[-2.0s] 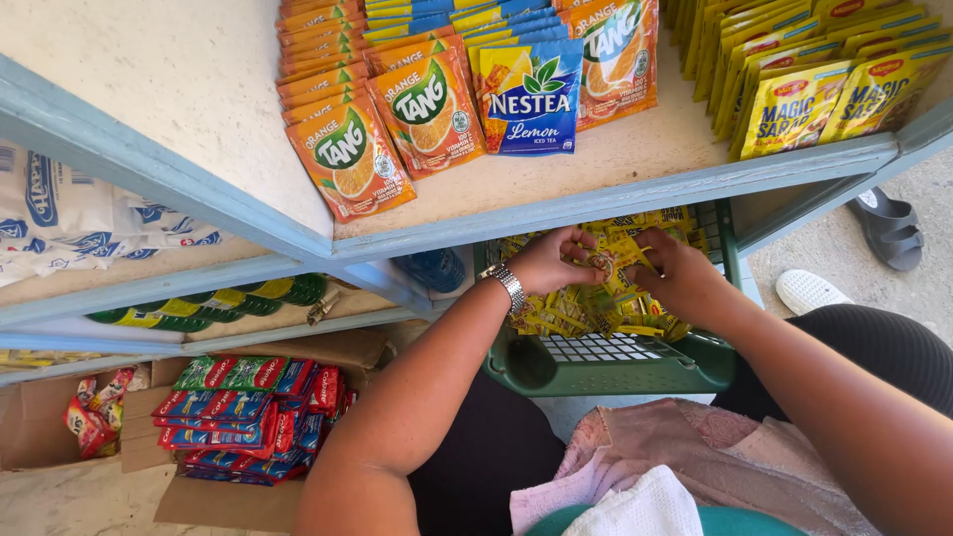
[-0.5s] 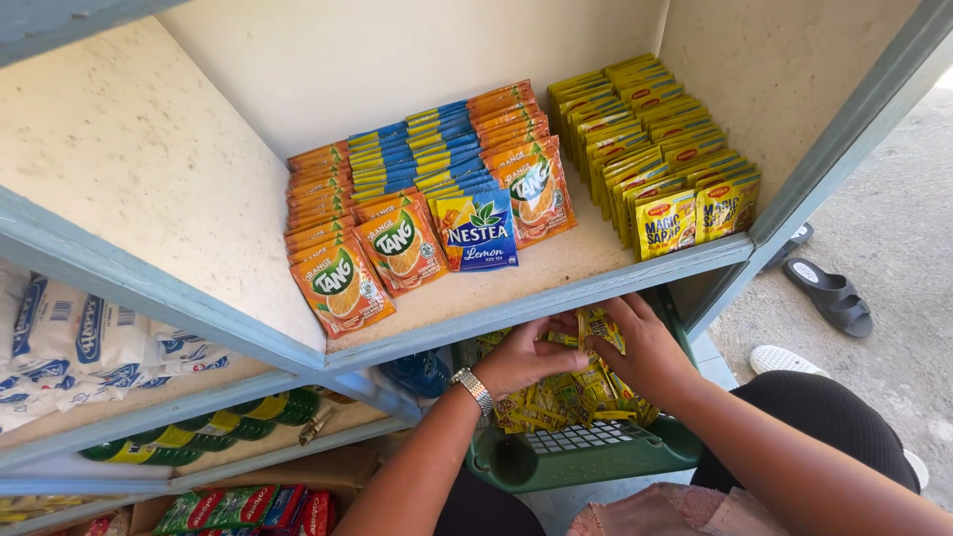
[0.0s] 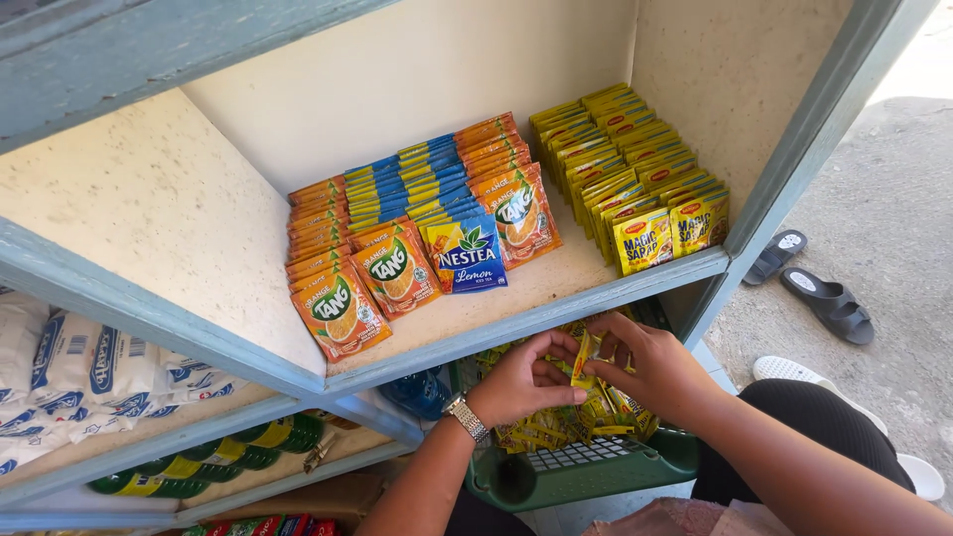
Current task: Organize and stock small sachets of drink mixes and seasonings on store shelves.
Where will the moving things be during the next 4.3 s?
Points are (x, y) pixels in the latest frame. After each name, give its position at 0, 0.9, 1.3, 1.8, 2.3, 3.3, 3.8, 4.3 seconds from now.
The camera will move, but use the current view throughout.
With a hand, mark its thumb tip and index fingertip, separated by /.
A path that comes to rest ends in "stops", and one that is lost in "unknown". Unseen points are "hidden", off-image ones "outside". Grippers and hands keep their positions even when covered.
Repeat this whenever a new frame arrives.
yellow Magic Sarap sachet: (587, 360) (681, 263) (692, 237) (688, 230) (694, 226) (704, 232) stops
left hand: (580, 399)/(578, 353) (664, 292)/(685, 258) (671, 259)/(693, 225) (671, 238)/(676, 212) (686, 234)/(690, 209) (661, 307)/(660, 290) (550, 386)/(556, 377) (538, 401)/(553, 372)
right hand: (589, 372)/(593, 334) (688, 290)/(717, 249) (690, 283)/(736, 219) (681, 292)/(718, 234) (672, 305)/(707, 232) (660, 319)/(661, 282) (601, 425)/(574, 403) (599, 442)/(559, 415)

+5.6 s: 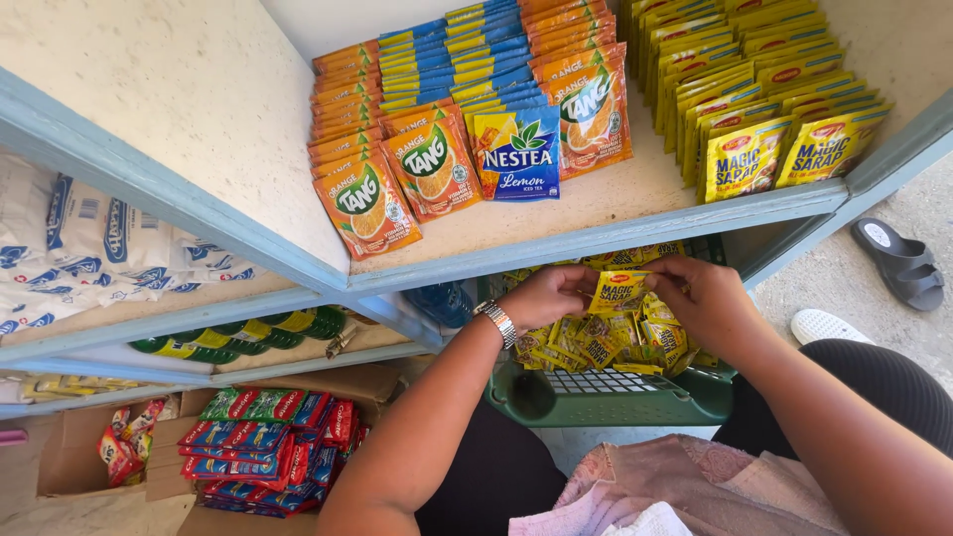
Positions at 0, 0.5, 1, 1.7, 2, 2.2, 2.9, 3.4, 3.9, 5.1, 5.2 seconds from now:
yellow Magic Sarap sachet: (619, 292) (623, 293) (716, 243) (764, 194) (753, 178) (746, 177) (764, 175) (755, 164) stops
blue Nestea lemon sachet: (517, 155) (517, 155) (517, 155) (517, 155) (517, 155) (517, 155) (517, 155) (517, 155) (517, 155) (419, 171) (401, 199)
left hand: (588, 311)/(607, 289) (609, 314)/(618, 285) (687, 270)/(682, 252) (736, 213)/(729, 198) (728, 204)/(715, 170) (727, 204)/(721, 184) (738, 210)/(749, 195) (735, 221)/(730, 179) (428, 241)/(434, 222) (395, 248)/(378, 249) (407, 252)/(391, 256)
right hand: (649, 283)/(650, 271) (655, 312)/(650, 286) (758, 262)/(777, 234) (806, 234)/(821, 187) (789, 239)/(824, 174) (767, 251)/(787, 189) (769, 249)/(797, 186) (747, 269)/(761, 227) (609, 313)/(588, 281) (461, 233)/(437, 199) (467, 211)/(441, 169)

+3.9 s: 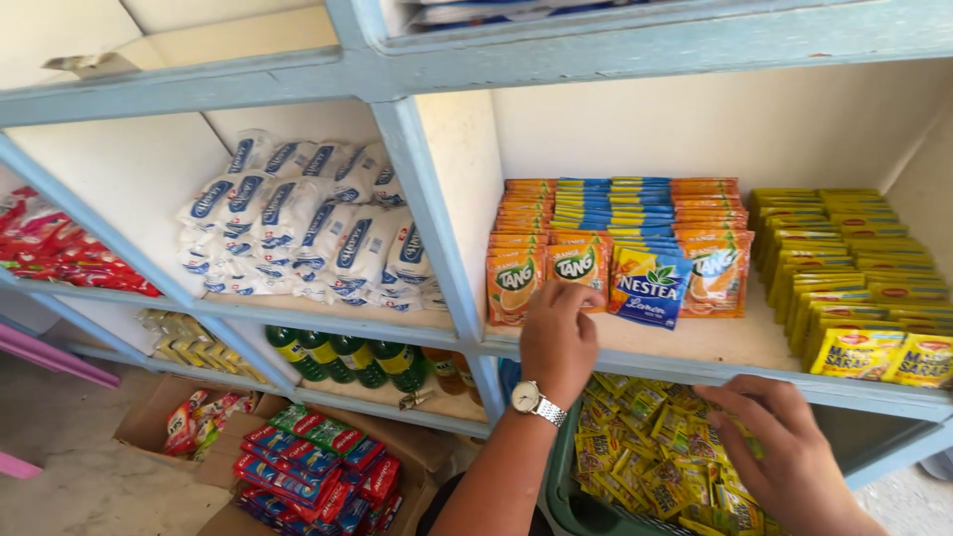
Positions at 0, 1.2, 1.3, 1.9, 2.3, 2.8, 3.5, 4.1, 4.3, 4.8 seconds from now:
orange Tang sachet: (575, 268) (575, 268) (575, 268) (584, 268) (586, 272) (603, 265) (567, 298) (521, 283) (513, 282) (508, 281)
blue Nestea lemon sachet: (648, 289) (622, 260) (610, 272) (522, 273) stops
left hand: (582, 315)/(595, 302) (544, 312)/(527, 309) (554, 318)/(536, 318) (599, 333)/(568, 287) (603, 337)/(566, 287) (610, 348)/(569, 281) (583, 367)/(540, 305) (558, 350)/(505, 293) (555, 350)/(514, 294) (556, 353)/(510, 302)
right hand: (717, 425)/(707, 389) (604, 318)/(593, 288) (617, 303)/(607, 267) (600, 271)/(594, 233) (602, 274)/(600, 243) (624, 271)/(635, 253) (594, 305)/(594, 285) (536, 311)/(537, 265) (533, 312)/(535, 280) (546, 290)/(546, 257)

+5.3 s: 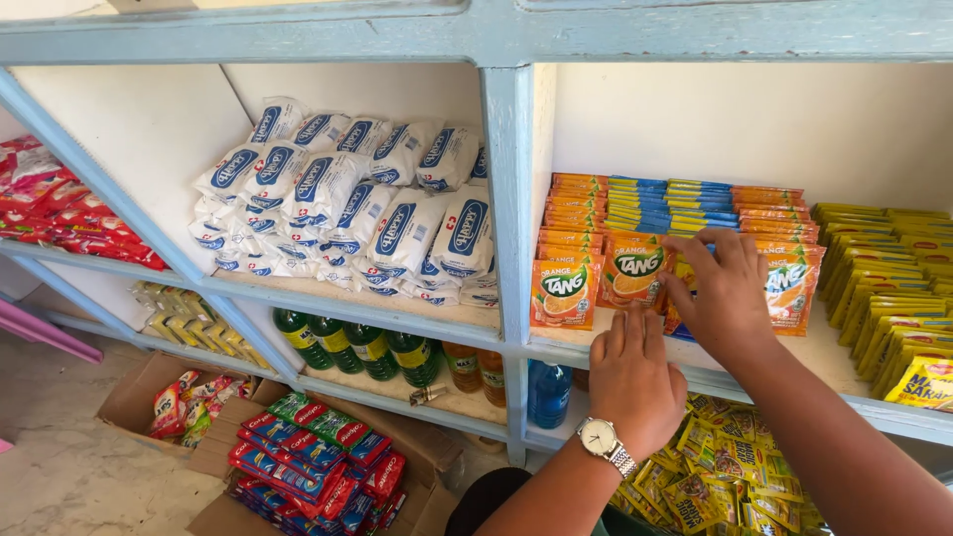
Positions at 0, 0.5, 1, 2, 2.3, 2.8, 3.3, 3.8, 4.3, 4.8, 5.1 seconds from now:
orange Tang sachet: (634, 272) (646, 299) (628, 312) (567, 295) (566, 297) (566, 295) (568, 293) (566, 297) (566, 297) (566, 297) hidden
orange Tang sachet: hidden (634, 261) (634, 261) (634, 261) (634, 261) (634, 261) (634, 261) (633, 266) (635, 289) (628, 310) (574, 304)
left hand: (673, 367)/(648, 310) (670, 369)/(634, 305) (656, 392)/(617, 317) (603, 371)/(562, 318) (595, 368)/(558, 317) (605, 357)/(556, 304) (610, 364)/(569, 309) (673, 368)/(649, 314) (660, 354)/(628, 298) (665, 397)/(617, 321) (625, 389)/(568, 318)
right hand: (665, 278)/(670, 242) (677, 311)/(680, 293) (664, 319)/(663, 303) (582, 322)/(609, 269) (580, 328)/(607, 270) (628, 300)/(629, 288) (600, 328)/(605, 322) (663, 273)/(662, 232) (663, 292)/(668, 278) (660, 317)/(663, 303) (599, 306)/(598, 291)

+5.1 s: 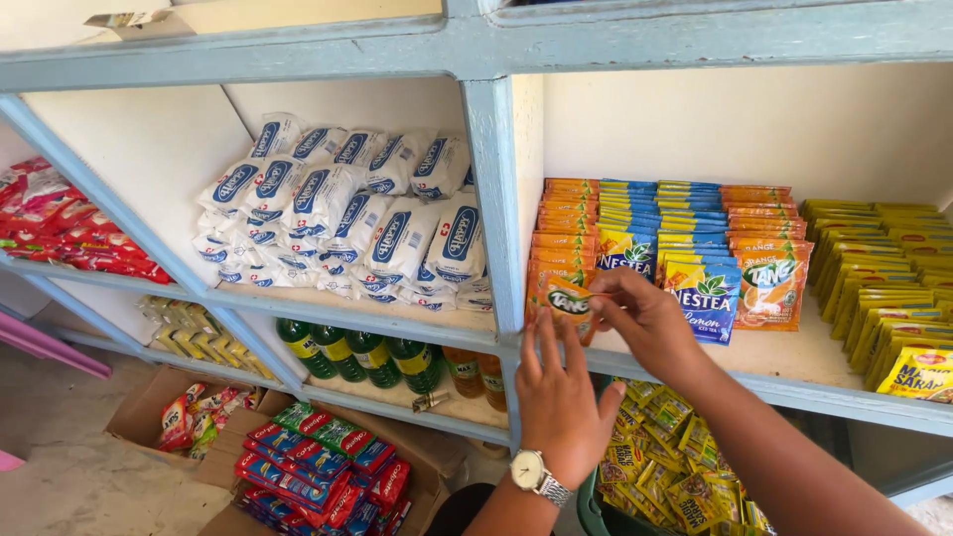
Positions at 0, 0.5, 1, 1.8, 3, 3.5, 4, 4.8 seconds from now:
blue Nestea lemon sachet: (701, 301) (701, 301) (701, 301) (701, 301) (718, 292) (736, 286) (669, 288) (638, 269)
left hand: (622, 387)/(563, 319) (603, 392)/(551, 328) (600, 377)/(553, 317) (604, 377)/(553, 321) (712, 360)/(672, 302) (720, 354)/(680, 295) (659, 342)/(637, 308) (659, 346)/(645, 293)
right hand: (595, 306)/(593, 292) (581, 333)/(605, 290) (578, 331)/(596, 316) (583, 333)/(593, 331) (733, 334)/(745, 313) (739, 333)/(744, 307) (674, 361)/(674, 320) (650, 338)/(638, 293)

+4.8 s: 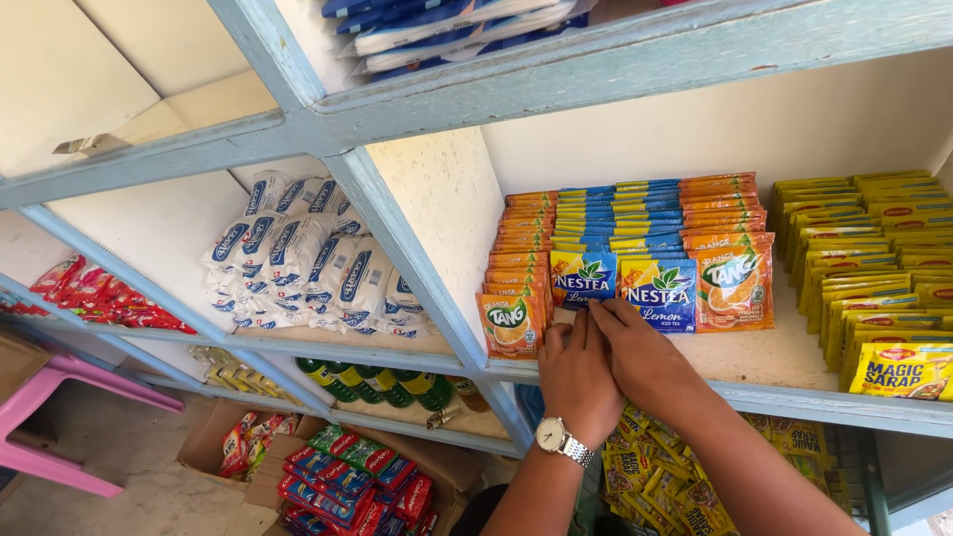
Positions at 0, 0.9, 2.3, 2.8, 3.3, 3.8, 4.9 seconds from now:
blue Nestea lemon sachet: (658, 295) (662, 292) (590, 278) stops
left hand: (612, 354)/(594, 303) (620, 331)/(589, 283) (611, 341)/(591, 303) (613, 338)/(592, 303) (619, 338)/(614, 309) (625, 341)/(618, 311) (637, 331)/(627, 305)
right hand: (609, 346)/(595, 301) (696, 322)/(703, 291) (633, 344)/(614, 301) (627, 347)/(617, 317) (685, 333)/(692, 316) (674, 337)/(689, 301) (666, 339)/(680, 307)

